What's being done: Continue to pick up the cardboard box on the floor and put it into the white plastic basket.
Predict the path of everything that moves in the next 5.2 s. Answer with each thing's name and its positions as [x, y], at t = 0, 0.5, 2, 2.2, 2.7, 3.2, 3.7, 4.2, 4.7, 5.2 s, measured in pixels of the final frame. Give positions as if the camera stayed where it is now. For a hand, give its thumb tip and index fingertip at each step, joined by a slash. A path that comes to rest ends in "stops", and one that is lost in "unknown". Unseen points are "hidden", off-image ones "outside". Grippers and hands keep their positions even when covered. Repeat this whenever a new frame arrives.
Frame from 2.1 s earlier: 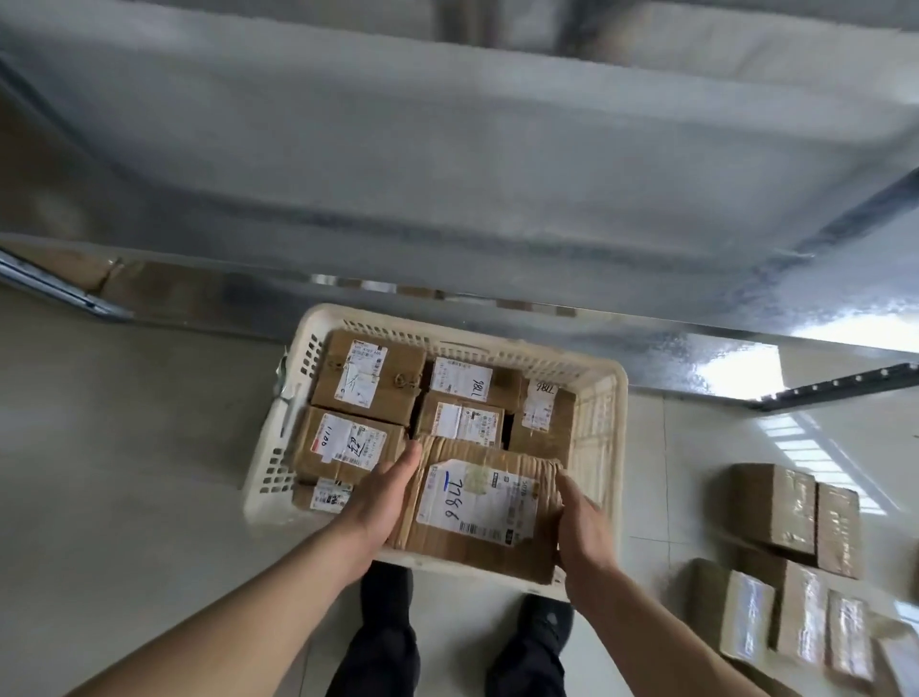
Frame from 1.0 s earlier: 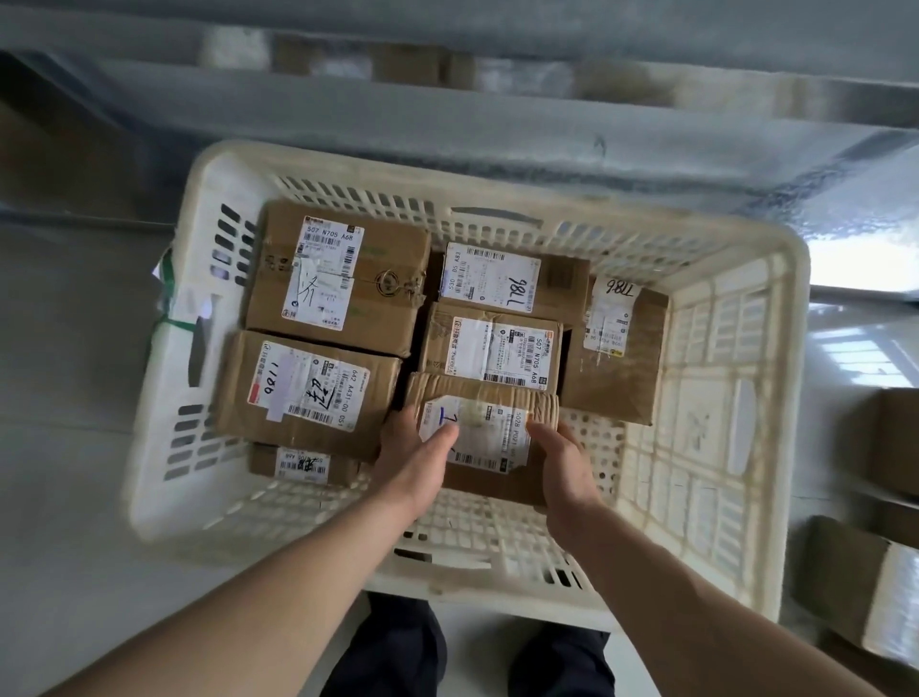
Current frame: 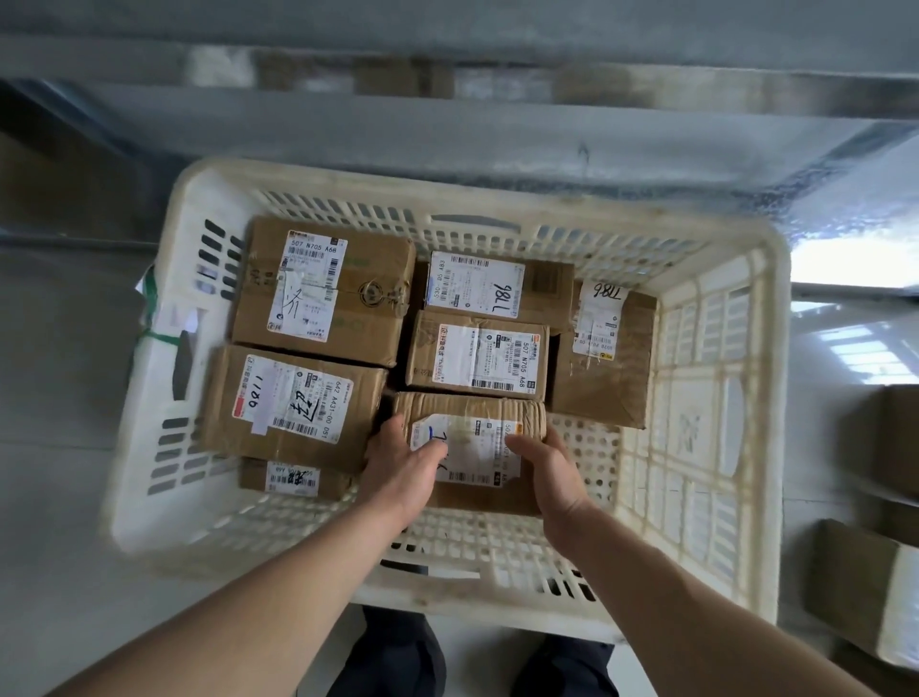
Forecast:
cardboard box with label marked 7786: [468, 453] [464, 446] [502, 467] stops

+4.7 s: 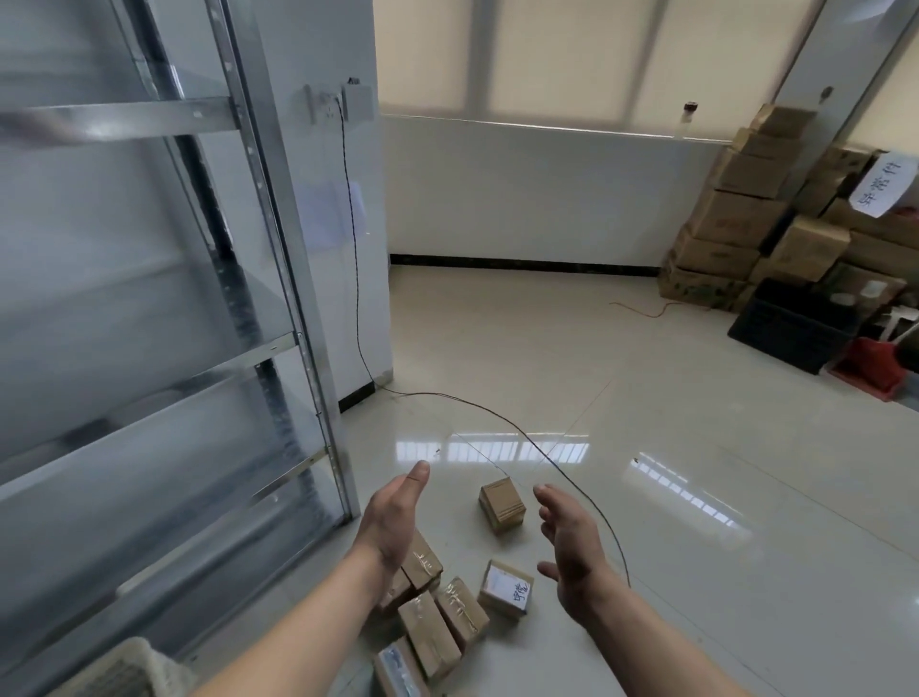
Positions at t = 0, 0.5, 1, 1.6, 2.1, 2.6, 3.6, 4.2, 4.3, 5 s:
long patterned cardboard box with white label: [419, 560] [419, 560] [419, 560] [419, 560] [419, 560] [414, 562] [406, 502] [375, 491] [372, 502] [189, 662]
left hand: [420, 459]/[423, 463] [440, 410]/[434, 423] [423, 400]/[419, 414] [390, 436]/[389, 452] [402, 491]/[398, 505] [416, 508]/[406, 525] [374, 468]/[382, 491] [320, 466]/[349, 478] [313, 479]/[346, 490] [57, 675]/[130, 669]
right hand: [532, 493]/[525, 488] [518, 421]/[516, 423] [495, 403]/[494, 407] [443, 459]/[442, 463] [437, 529]/[441, 536] [430, 541]/[435, 557] [432, 470]/[428, 485] [411, 448]/[410, 467] [408, 454]/[406, 471] [225, 579]/[228, 612]

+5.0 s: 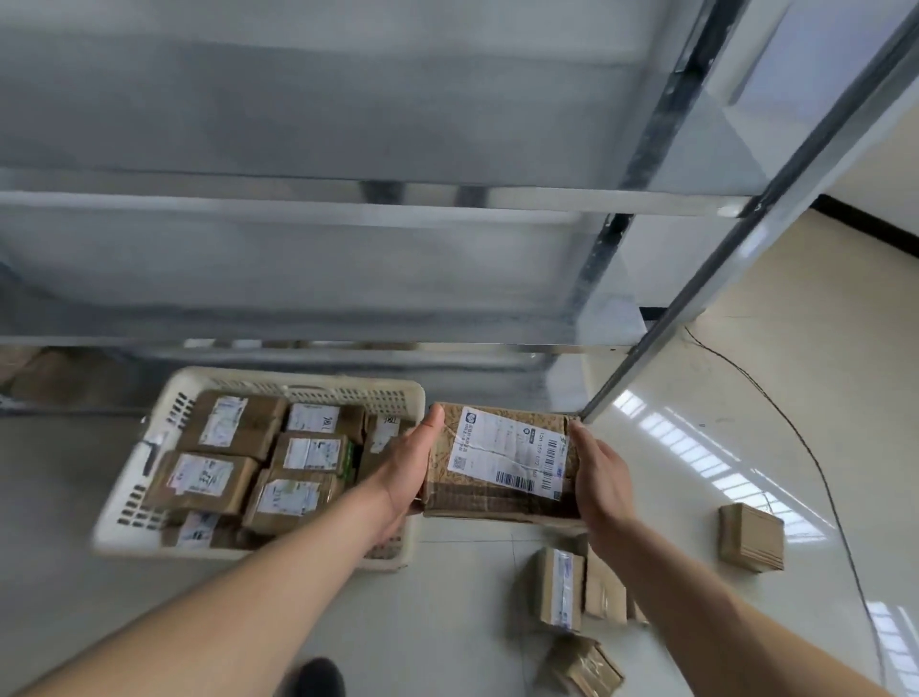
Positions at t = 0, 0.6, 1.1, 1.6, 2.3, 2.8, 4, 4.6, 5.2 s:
long patterned cardboard box with white label: [503, 463] [310, 448] [321, 432] [350, 437] [362, 434] [364, 433] [378, 443] stops
left hand: [445, 399]/[470, 432] [236, 387]/[274, 417] [268, 399]/[283, 422] [323, 437]/[337, 455] [355, 449]/[361, 465] [366, 450]/[372, 458] [368, 468]/[379, 473] [358, 458]/[354, 458] [335, 469]/[339, 432]
right hand: [571, 421]/[552, 450] [373, 406]/[364, 428] [343, 382]/[358, 398] [348, 406]/[365, 403] [363, 425]/[365, 399] [370, 436]/[371, 402] [373, 415]/[395, 403] [375, 451]/[376, 415] [366, 464]/[371, 415]

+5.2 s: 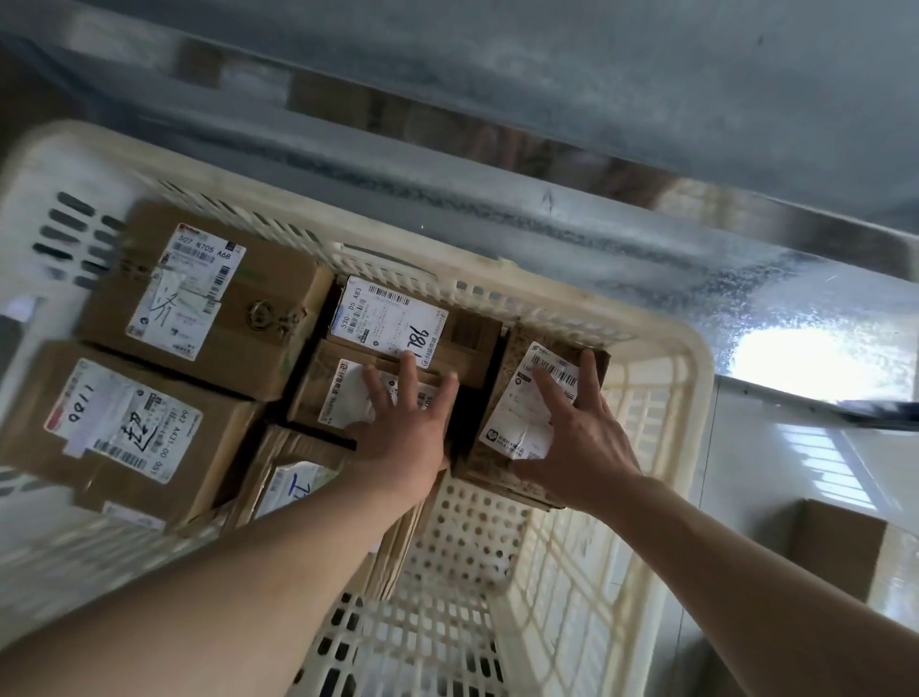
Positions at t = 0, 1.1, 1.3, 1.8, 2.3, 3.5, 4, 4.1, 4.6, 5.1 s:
left hand: [433, 449]/[450, 370] [434, 543]/[433, 368] [532, 632]/[516, 304] unknown
right hand: [506, 468]/[534, 356] [543, 545]/[596, 375] [633, 664]/[767, 351] unknown

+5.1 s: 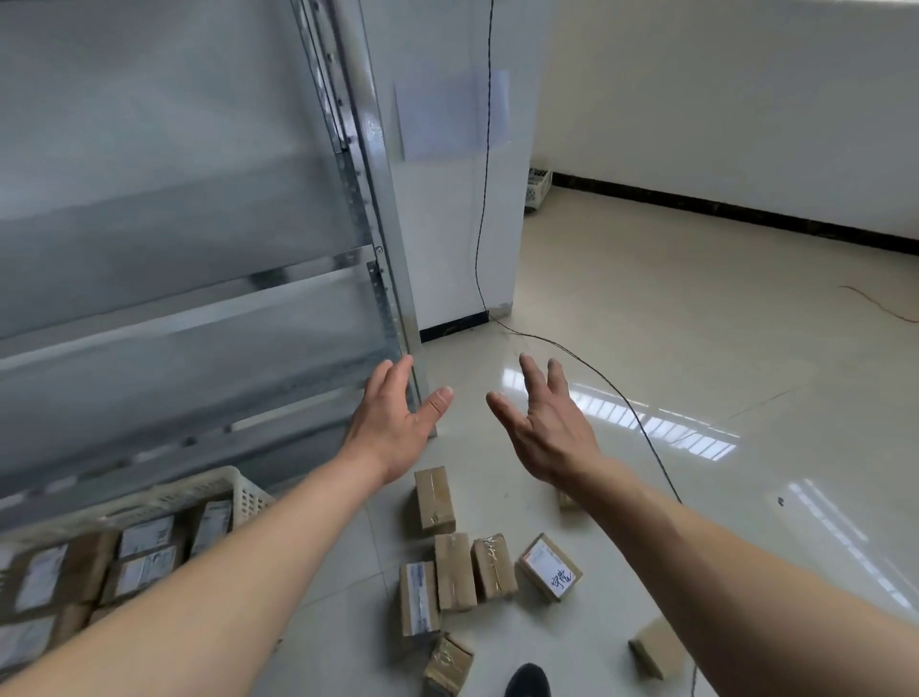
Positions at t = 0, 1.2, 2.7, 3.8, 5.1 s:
small cardboard box with QR code label: [435, 499] [435, 499] [446, 492] [450, 496] [275, 526]
left hand: [446, 384]/[406, 351] [425, 413]/[413, 404] [429, 460]/[429, 478] [429, 475]/[435, 483] [204, 508]/[229, 523]
right hand: [490, 393]/[524, 351] [455, 424]/[481, 410] [455, 487]/[454, 494] [468, 496]/[473, 481] [303, 515]/[309, 489]

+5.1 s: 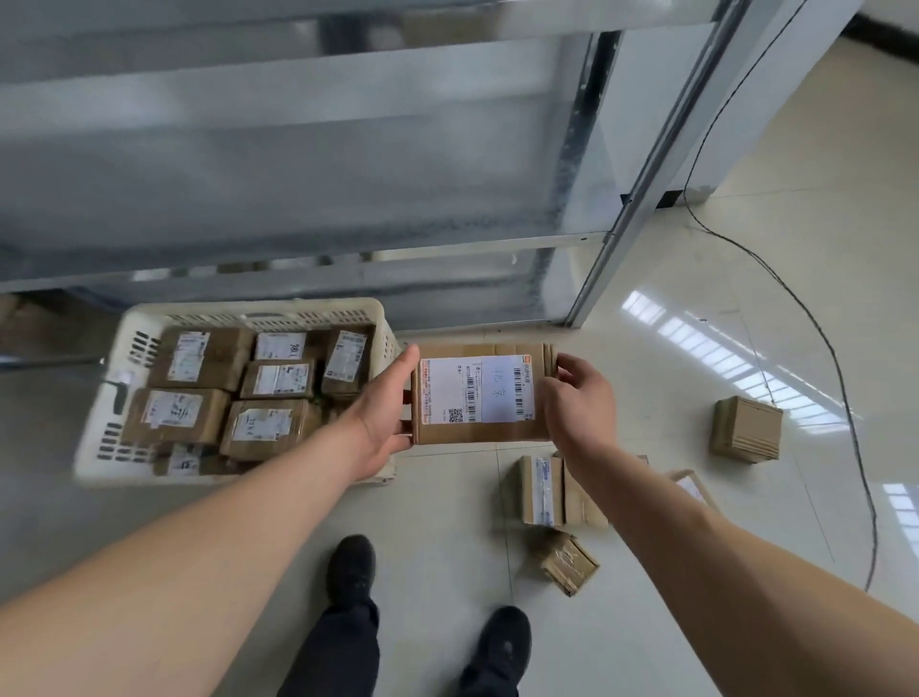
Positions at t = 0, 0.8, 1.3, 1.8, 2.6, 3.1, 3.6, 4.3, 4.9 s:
small cardboard box with QR code label: [481, 392] [264, 422] [299, 420] [309, 425] [307, 418] [332, 433] [339, 436] [339, 429] [347, 439]
left hand: [416, 347]/[442, 374] [227, 393]/[245, 413] [269, 395]/[276, 410] [284, 414]/[278, 418] [274, 394]/[284, 383] [307, 428]/[310, 412] [322, 438]/[314, 422] [317, 435]/[313, 413] [336, 447]/[324, 435]
right hand: [539, 393]/[533, 360] [280, 411]/[308, 384] [318, 414]/[327, 394] [332, 418]/[342, 380] [313, 414]/[339, 425] [328, 443]/[346, 439] [347, 432]/[359, 433] [345, 424]/[355, 429] [355, 443]/[367, 443]

